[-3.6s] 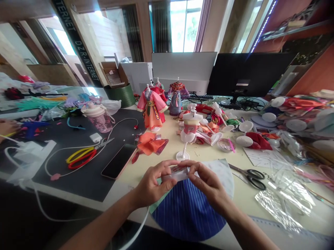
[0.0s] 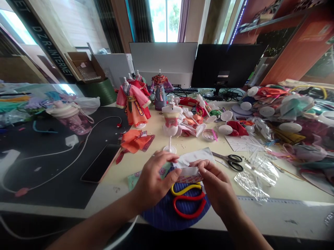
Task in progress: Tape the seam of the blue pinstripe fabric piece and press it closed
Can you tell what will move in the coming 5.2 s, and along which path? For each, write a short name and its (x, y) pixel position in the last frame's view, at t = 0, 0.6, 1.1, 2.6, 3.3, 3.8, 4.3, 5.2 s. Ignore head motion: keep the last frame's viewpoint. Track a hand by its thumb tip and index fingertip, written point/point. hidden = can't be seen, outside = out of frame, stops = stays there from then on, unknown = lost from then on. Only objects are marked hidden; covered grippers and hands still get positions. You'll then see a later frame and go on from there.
roll of white tape: (187, 174) (172, 168) (164, 169) (186, 158) (185, 176) (189, 184) (194, 188) (173, 160)
red and yellow scissors: (192, 197) (192, 197) (189, 196) (192, 173) (227, 175) (212, 179) (216, 173) (209, 187)
left hand: (181, 171)/(180, 165) (179, 170)/(180, 165) (169, 163)/(170, 159) (198, 161)/(189, 149) (195, 181)/(195, 177) (191, 195)/(200, 172) (187, 187)/(188, 195) (181, 170)/(178, 167)
right hand: (201, 167)/(201, 172) (199, 178)/(193, 172) (193, 205)/(184, 201) (196, 193)/(195, 177) (211, 179)/(222, 165) (200, 186)/(208, 169) (201, 181)/(209, 168) (195, 193)/(204, 180)

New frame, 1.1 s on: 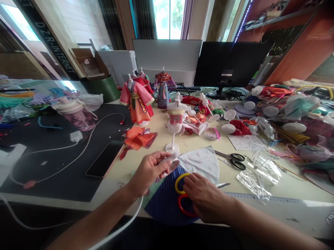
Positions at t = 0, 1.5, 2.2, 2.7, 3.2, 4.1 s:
roll of white tape: (168, 165) (190, 154) (190, 172) (193, 180) (198, 184) (177, 156)
red and yellow scissors: (192, 192) (196, 170) (232, 172) (216, 174) (220, 169) (214, 183)
left hand: (173, 159)/(173, 156) (202, 157)/(193, 145) (200, 177)/(199, 173) (195, 190)/(204, 168) (191, 182)/(191, 191) (185, 166)/(182, 164)
right hand: (195, 201)/(187, 196) (199, 189)/(199, 173) (215, 176)/(226, 162) (205, 181)/(212, 165) (205, 177)/(213, 164) (199, 188)/(208, 177)

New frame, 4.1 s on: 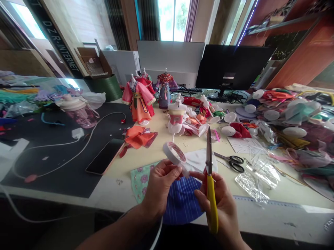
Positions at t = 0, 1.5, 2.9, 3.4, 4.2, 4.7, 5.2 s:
roll of white tape: (176, 156) (169, 154) (170, 153) (168, 152) (171, 157) (163, 155) (185, 168)
red and yellow scissors: (211, 183) (204, 194) (203, 194) (203, 195) (207, 197) (213, 196) (215, 178)
left hand: (184, 166)/(181, 163) (176, 160)/(172, 154) (178, 162)/(174, 156) (178, 162)/(174, 156) (174, 157)/(174, 161) (164, 153)/(163, 155) (179, 167)/(178, 172)
right hand: (196, 188)/(205, 177) (197, 206)/(209, 187) (196, 203)/(208, 190) (199, 201)/(208, 191) (203, 204)/(209, 193) (204, 213)/(209, 198) (195, 174)/(200, 168)

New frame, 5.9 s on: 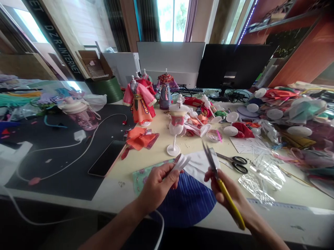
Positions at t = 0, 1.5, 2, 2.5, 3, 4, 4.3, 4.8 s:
roll of white tape: (175, 167) (172, 167) (170, 162) (170, 163) (163, 160) (129, 158) stops
red and yellow scissors: (219, 182) (209, 199) (210, 202) (209, 203) (216, 201) (207, 203) (205, 202) (203, 202)
left hand: (181, 169)/(180, 181) (178, 167)/(173, 181) (177, 171)/(175, 180) (177, 169)/(176, 180) (168, 167)/(168, 171) (129, 166)/(132, 164) (139, 165)/(141, 161) (176, 173)/(178, 178)
right hand: (211, 192)/(206, 180) (199, 214)/(210, 202) (203, 216)/(210, 213) (211, 218)/(213, 214) (208, 212)/(213, 213) (201, 214)/(208, 199) (198, 212)/(206, 197) (199, 208)/(205, 197)

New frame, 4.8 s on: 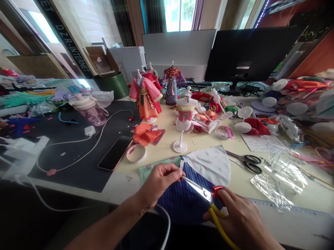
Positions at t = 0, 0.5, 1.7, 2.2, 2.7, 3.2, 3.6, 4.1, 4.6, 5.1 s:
red and yellow scissors: (211, 201) (222, 208) (226, 211) (236, 193) (240, 183) (231, 182) (226, 187) (206, 190) stops
small strip of white tape: (182, 165) (186, 166) (190, 176) (203, 203) (202, 176) (199, 174) (185, 163) (182, 164) (182, 161) (183, 160)
left hand: (184, 171)/(185, 176) (184, 171)/(185, 178) (185, 182)/(185, 191) (197, 211)/(197, 214) (199, 175)/(197, 173) (197, 169)/(194, 171) (185, 162)/(182, 165) (183, 164)/(181, 164) (184, 161)/(183, 162) (183, 161)/(183, 163)
right hand: (207, 207)/(214, 196) (217, 221)/(220, 207) (217, 228)/(219, 206) (208, 199)/(212, 198) (209, 176)/(212, 173) (201, 174)/(203, 172) (204, 189)/(207, 170) (193, 205)/(204, 185) (192, 201)/(206, 187) (192, 200)/(207, 187)

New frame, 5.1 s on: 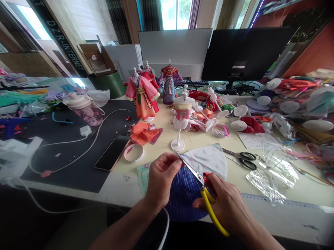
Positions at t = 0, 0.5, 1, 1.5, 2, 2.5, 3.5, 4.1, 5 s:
red and yellow scissors: (204, 186) (204, 187) (207, 187) (215, 184) (219, 186) (220, 189) (236, 168) (231, 171) (237, 173)
small strip of white tape: (181, 158) (179, 157) (180, 158) (182, 162) (189, 171) (193, 174) (204, 166) (201, 170) (193, 164)
left hand: (181, 159)/(181, 161) (178, 157)/(179, 163) (176, 156)/(179, 162) (179, 159)/(175, 148) (184, 173)/(187, 160) (188, 170)/(195, 158) (203, 184)/(206, 167) (199, 180)/(203, 173) (189, 165)/(186, 168)
right hand: (190, 197)/(204, 184) (191, 198)/(206, 186) (194, 195)/(207, 185) (208, 187)/(218, 178) (210, 195)/(220, 177) (212, 199)/(220, 179) (211, 166)/(215, 167) (208, 169)/(212, 171) (221, 179)/(218, 171)

